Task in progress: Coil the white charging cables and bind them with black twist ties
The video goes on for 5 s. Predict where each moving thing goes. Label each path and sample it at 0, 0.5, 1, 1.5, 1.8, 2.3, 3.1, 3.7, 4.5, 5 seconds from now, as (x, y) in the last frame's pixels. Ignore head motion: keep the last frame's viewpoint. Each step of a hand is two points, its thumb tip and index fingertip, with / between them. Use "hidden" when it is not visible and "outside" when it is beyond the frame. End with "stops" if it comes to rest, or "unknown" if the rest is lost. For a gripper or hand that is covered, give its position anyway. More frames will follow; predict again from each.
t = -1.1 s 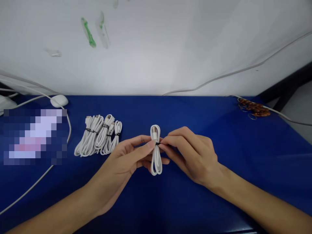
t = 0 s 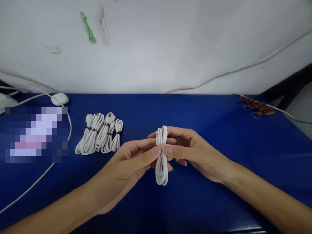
coiled white charging cable: (161, 155) (165, 137) (167, 131) (165, 135) (162, 135) (171, 133) (177, 134) (176, 134) (177, 134) (176, 138)
left hand: (166, 143)/(182, 143) (167, 145)/(169, 149) (169, 152)/(174, 159) (159, 140)/(156, 149) (160, 141)/(165, 155) (169, 148)/(176, 180) (173, 153)/(174, 182) (173, 154)/(174, 183) (172, 156)/(174, 185) (170, 156)/(175, 184)
right hand: (157, 148)/(149, 139) (161, 138)/(160, 135) (165, 124)/(165, 126) (164, 129)/(159, 119) (162, 136)/(156, 119) (164, 128)/(163, 126) (168, 126)/(177, 127) (169, 127)/(176, 124) (172, 128)/(175, 123) (172, 131)/(175, 126)

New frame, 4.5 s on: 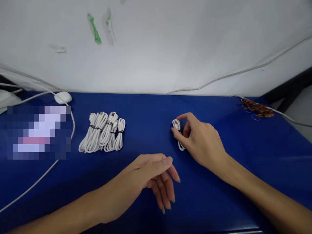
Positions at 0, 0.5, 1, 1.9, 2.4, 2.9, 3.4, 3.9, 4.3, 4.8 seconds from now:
coiled white charging cable: (97, 132) (97, 132) (97, 132) (97, 132) (97, 132) (97, 132) (99, 131) (101, 130) (145, 146) (159, 147)
black twist tie: (98, 129) (98, 129) (98, 129) (98, 129) (98, 129) (98, 129) hidden hidden hidden (158, 149)
left hand: (175, 154)/(177, 183) (173, 154)/(177, 181) (173, 154)/(177, 182) (174, 156)/(176, 183) (174, 157)/(176, 183) (177, 162)/(177, 186) (124, 123)/(117, 129) (105, 124)/(96, 132) (155, 142)/(141, 142) (171, 161)/(163, 149)
right hand: (174, 128)/(177, 123) (174, 130)/(177, 126) (173, 127)/(176, 125) (171, 127)/(170, 125) (171, 128)/(170, 125) (170, 128)/(169, 125) (173, 122)/(174, 120) (177, 122)/(176, 119) (179, 127)/(176, 134) (160, 150)/(166, 152)

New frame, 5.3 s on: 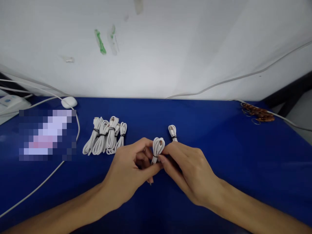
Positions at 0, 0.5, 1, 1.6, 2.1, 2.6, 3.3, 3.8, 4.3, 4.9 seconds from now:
left hand: (165, 167)/(159, 159) (167, 162)/(162, 157) (167, 161)/(164, 152) (163, 159)/(161, 153) (164, 163)/(160, 157) (164, 162)/(158, 154) (169, 161)/(161, 149) (170, 162)/(159, 153) (170, 163)/(158, 156) (170, 163)/(156, 151)
right hand: (161, 156)/(163, 166) (165, 153)/(167, 167) (163, 155)/(161, 155) (165, 154)/(161, 158) (163, 155)/(166, 166) (160, 150)/(163, 160) (164, 152)/(160, 150) (164, 152)/(162, 155) stops

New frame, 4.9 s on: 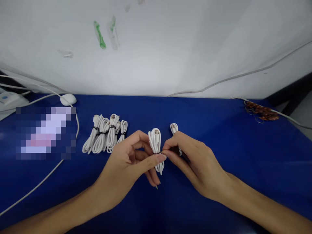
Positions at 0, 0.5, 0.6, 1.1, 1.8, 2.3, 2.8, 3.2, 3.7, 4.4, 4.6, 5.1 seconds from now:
coiled white charging cable: (156, 151) (158, 149) (158, 147) (157, 147) (158, 148) (157, 145) (157, 150) (155, 149) (153, 147) (155, 146) (156, 146) (161, 146)
black twist tie: (159, 153) (162, 150) (163, 150) (161, 148) (161, 148) (162, 150) (163, 148) (161, 146) (161, 147) (162, 148) (161, 150) hidden
left hand: (175, 163)/(160, 150) (171, 153)/(164, 149) (169, 153)/(164, 149) (170, 151)/(162, 148) (170, 153)/(166, 150) (164, 152)/(163, 148) (160, 150)/(161, 146) (160, 150)/(159, 147) (161, 149)/(158, 147) (161, 150)/(160, 146) (158, 151)/(161, 148) (158, 152)/(167, 150)
right hand: (167, 149)/(166, 155) (168, 147)/(168, 155) (167, 147)/(169, 156) (166, 146)/(167, 153) (168, 147)/(164, 148) (170, 148)/(167, 154) (158, 149)/(164, 156) (158, 151)/(162, 153) (159, 150)/(162, 150) (168, 149)/(162, 148) (168, 149)/(162, 151) (168, 152)/(164, 153)

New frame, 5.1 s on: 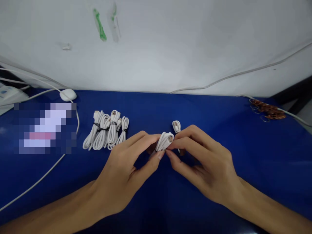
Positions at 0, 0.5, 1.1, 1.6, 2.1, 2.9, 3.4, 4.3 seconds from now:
coiled white charging cable: (163, 143) (164, 143) (159, 148) (159, 149) (161, 151) (159, 149) (161, 154) (158, 152)
left hand: (160, 150)/(169, 147) (160, 150)/(170, 144) (162, 148)/(171, 141) (169, 146)/(170, 141) (164, 150)/(170, 144) (164, 142)/(172, 142) (165, 143)/(175, 141) (163, 140)/(169, 144)
right hand: (171, 150)/(166, 151) (174, 147)/(173, 156) (173, 146)/(165, 146) (179, 146)/(169, 154) (179, 147)/(174, 160) (178, 141)/(171, 149) (178, 142)/(174, 151) (178, 145)/(170, 148)

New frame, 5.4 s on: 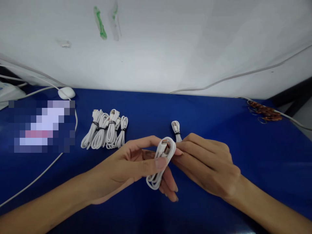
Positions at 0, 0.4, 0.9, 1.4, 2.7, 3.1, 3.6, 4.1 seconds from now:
coiled white charging cable: (161, 163) (133, 134) (138, 138) (138, 140) (145, 145) stops
black twist tie: (160, 137) (159, 135) (162, 143) (160, 149) (164, 149) (164, 149) (161, 156) (162, 157)
left hand: (174, 159)/(183, 156) (152, 131)/(153, 136) (158, 132)/(155, 148) (159, 135)/(154, 151) (165, 146)/(157, 161) (162, 140)/(159, 159) (165, 146)/(157, 164) (162, 147)/(154, 164)
right hand: (173, 152)/(168, 158) (172, 141)/(167, 145) (171, 145)/(168, 150) (166, 152)/(164, 158) (169, 150)/(170, 160) (166, 149)/(171, 161) (157, 156)/(166, 165) (156, 161)/(164, 165)

